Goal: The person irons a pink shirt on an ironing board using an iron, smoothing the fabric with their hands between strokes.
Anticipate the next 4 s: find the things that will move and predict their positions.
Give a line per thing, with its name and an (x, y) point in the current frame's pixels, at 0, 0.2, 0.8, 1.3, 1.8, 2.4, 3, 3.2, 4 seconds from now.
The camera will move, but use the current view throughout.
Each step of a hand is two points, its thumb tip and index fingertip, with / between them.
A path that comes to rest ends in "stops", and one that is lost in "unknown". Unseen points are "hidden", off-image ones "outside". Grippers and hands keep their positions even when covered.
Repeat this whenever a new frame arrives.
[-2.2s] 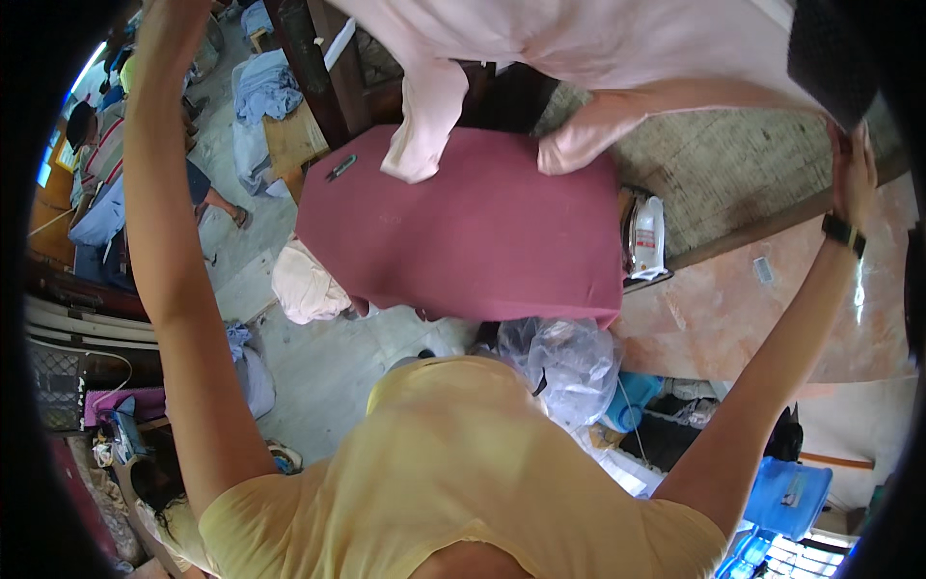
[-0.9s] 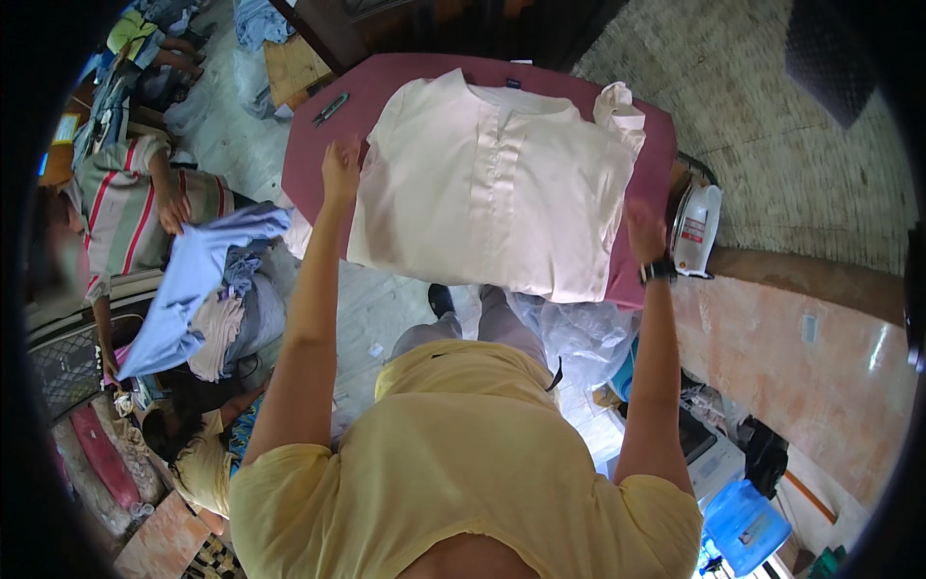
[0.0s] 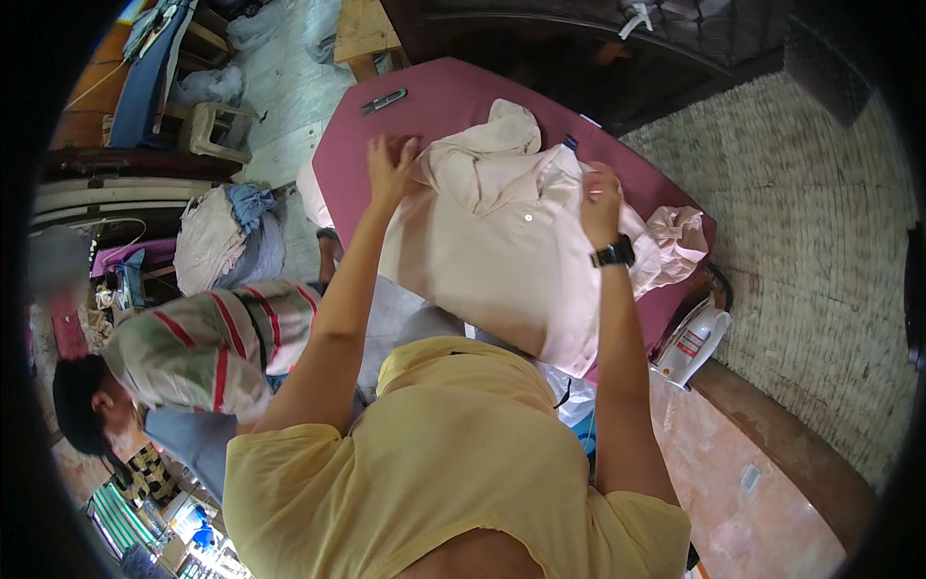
pale pink shirt: (506, 253) (515, 247) (481, 221) (494, 228) (512, 235) (515, 238) (526, 240) (529, 242) (508, 236)
left hand: (419, 146)/(410, 142) (485, 134)/(476, 113) (299, 118)/(283, 120) (406, 117)/(406, 106) (459, 118)/(455, 105) (597, 178)/(597, 160) (595, 178)/(615, 168) (604, 176)/(614, 165) (442, 110)/(432, 109)
right hand: (585, 183)/(598, 172) (527, 174)/(547, 162) (513, 114)/(524, 105) (521, 129)/(521, 120) (684, 238)/(696, 246) (679, 243)/(695, 236) (648, 266)/(658, 264) (656, 257)/(667, 256) (505, 123)/(524, 112)

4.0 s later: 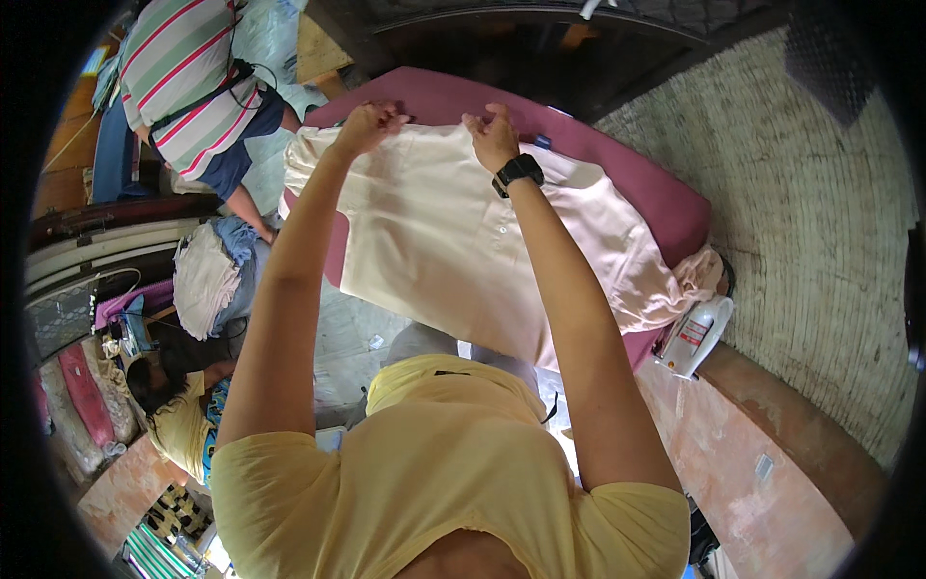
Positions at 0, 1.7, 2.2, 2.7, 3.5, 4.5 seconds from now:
left hand: (403, 120)/(394, 121) (541, 145)/(552, 137) (579, 164)/(591, 153) (591, 176)/(608, 171) (341, 251)/(331, 252) (342, 277)/(333, 278)
right hand: (470, 125)/(489, 110) (626, 211)/(638, 209) (621, 211)/(634, 207) (648, 215)/(655, 219) (605, 311)/(616, 322) (595, 343)/(606, 340)

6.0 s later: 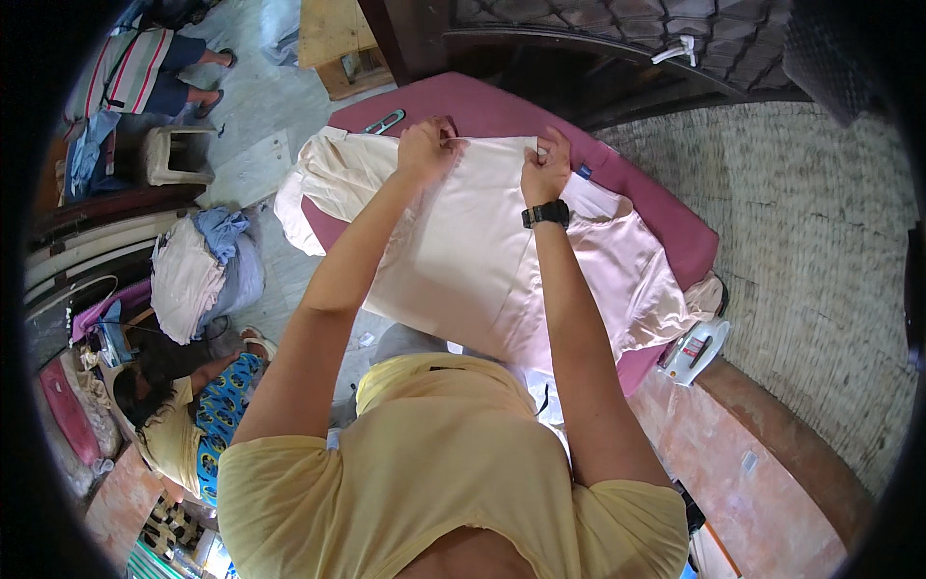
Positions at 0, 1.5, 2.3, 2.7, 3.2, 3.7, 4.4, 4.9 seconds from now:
pale pink shirt: (514, 253) (514, 259) (520, 256) (534, 268) (545, 275) (552, 286) (539, 269) (532, 266)
white and light blue iron: (694, 350) (694, 350) (694, 350) (694, 350) (694, 350) (698, 339) (673, 294) (646, 265)
left hand: (468, 144)/(453, 139) (469, 139)/(457, 136) (498, 170)/(506, 139) (617, 210)/(627, 193) (627, 217)/(637, 213) (631, 273)/(651, 243) (627, 203)/(627, 188) (614, 192)/(618, 190)
right hand: (527, 152)/(547, 129) (523, 143)/(529, 133) (540, 151)/(546, 137) (658, 246)/(669, 242) (633, 239)/(640, 229) (711, 322)/(715, 337) (685, 265)/(696, 277) (654, 234)/(664, 248)

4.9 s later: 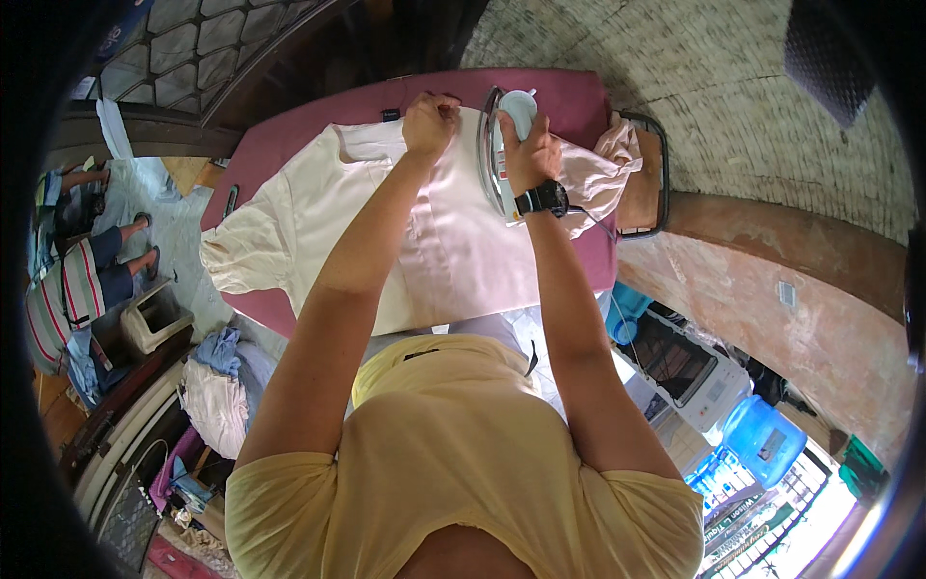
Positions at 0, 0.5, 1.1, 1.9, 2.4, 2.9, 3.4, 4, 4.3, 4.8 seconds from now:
white and light blue iron: (509, 152) (494, 139) (490, 141) (481, 130) (480, 131) (480, 130) (480, 130) (479, 131) (471, 137) (469, 148)
left hand: (451, 109)/(453, 104) (449, 106)/(443, 99) (433, 97)/(436, 92) (423, 157)/(410, 153) (425, 158)/(419, 149) (405, 150)/(400, 148) (426, 160)/(413, 147) (416, 158)/(403, 156) stops
right hand: (497, 117)/(529, 122) (480, 105)/(517, 111) (470, 116)/(501, 98) (456, 109)/(496, 92) (457, 108)/(497, 93) (454, 105)/(496, 93) (453, 104)/(493, 90) (453, 108)/(491, 93) (447, 117)/(483, 96) (444, 129)/(476, 106)

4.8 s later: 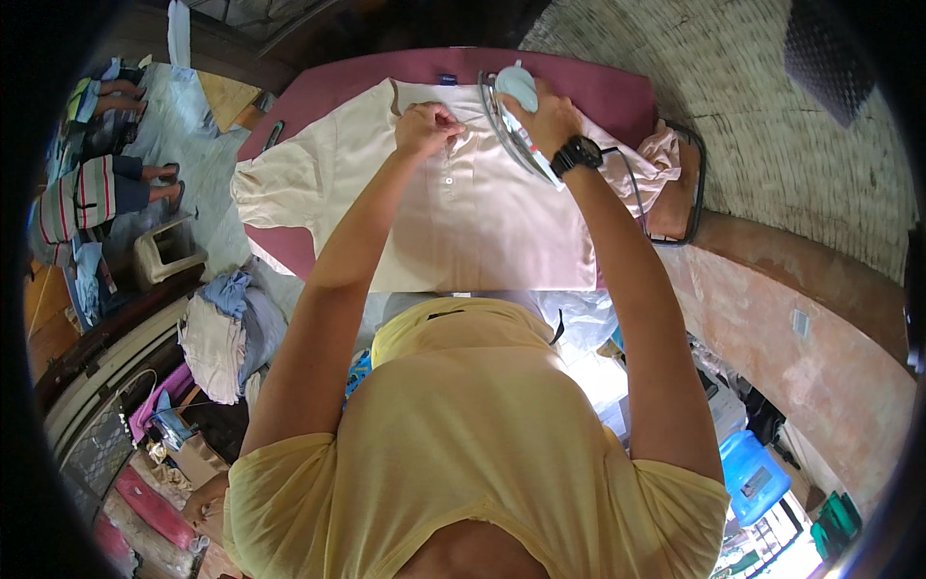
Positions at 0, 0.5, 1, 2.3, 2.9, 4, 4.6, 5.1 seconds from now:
pale pink shirt: (449, 191) (449, 191) (451, 193) (451, 199) (455, 200) (444, 194) (423, 190) (412, 196)
white and light blue iron: (521, 123) (510, 132) (519, 153) (508, 143) (455, 142) (438, 190) (395, 170) (409, 173)
left hand: (462, 127)/(450, 124) (459, 128)/(451, 123) (455, 129)/(452, 120) (413, 115)/(415, 101) (393, 86)/(388, 79) (397, 100)/(402, 84) (397, 87)/(396, 79) (406, 89)/(412, 88)
right hand: (501, 101)/(533, 87) (488, 116)/(521, 90) (497, 130)/(520, 108) (484, 127)/(504, 99) (439, 142)/(453, 103) (407, 177)/(430, 150) (371, 157)/(401, 128) (404, 142)/(434, 127)

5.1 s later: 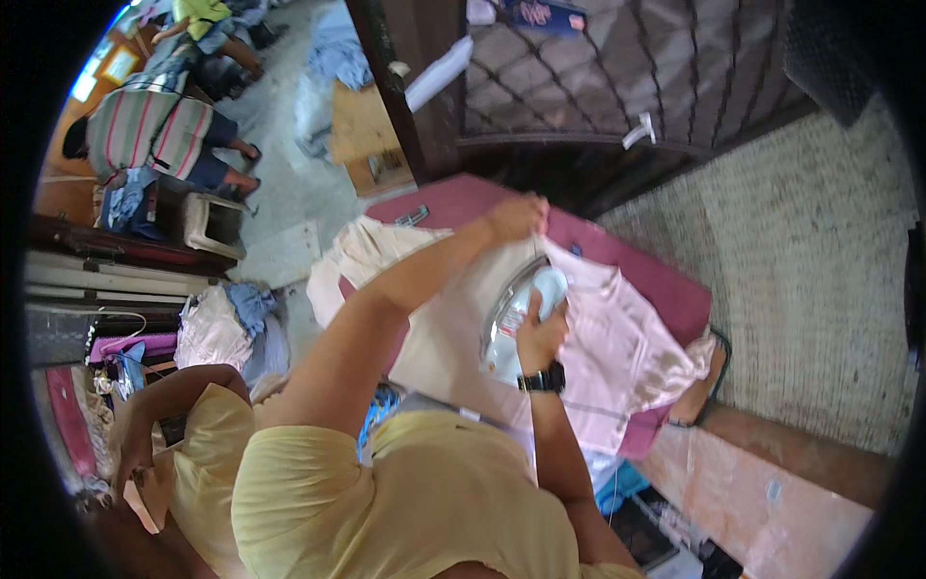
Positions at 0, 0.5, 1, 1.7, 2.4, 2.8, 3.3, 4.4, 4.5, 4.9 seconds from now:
pale pink shirt: (499, 330) (493, 320) (500, 321) (504, 328) (503, 329) (502, 329) (500, 329) (511, 336) (513, 332) (530, 332)
white and light blue iron: (524, 318) (531, 322) (536, 322) (526, 318) (517, 291) (513, 286) (510, 276) (512, 284) (552, 302) (613, 311)
left hand: (530, 236)/(536, 238) (534, 251)/(537, 244) (533, 246)/(540, 233) (523, 235)/(524, 219) (525, 222)/(525, 214) (501, 221)/(496, 213) (479, 234)/(474, 224) (459, 231)/(457, 220) (473, 221)/(471, 207) (581, 214)/(569, 201)
right hand: (534, 292)/(555, 288) (541, 290)/(563, 295) (542, 293)/(563, 293) (531, 294)/(552, 296) (515, 271)/(543, 271) (510, 263)/(541, 262) (507, 253)/(539, 251) (506, 260)/(532, 247) (544, 290)/(570, 274) (605, 299)/(634, 287)

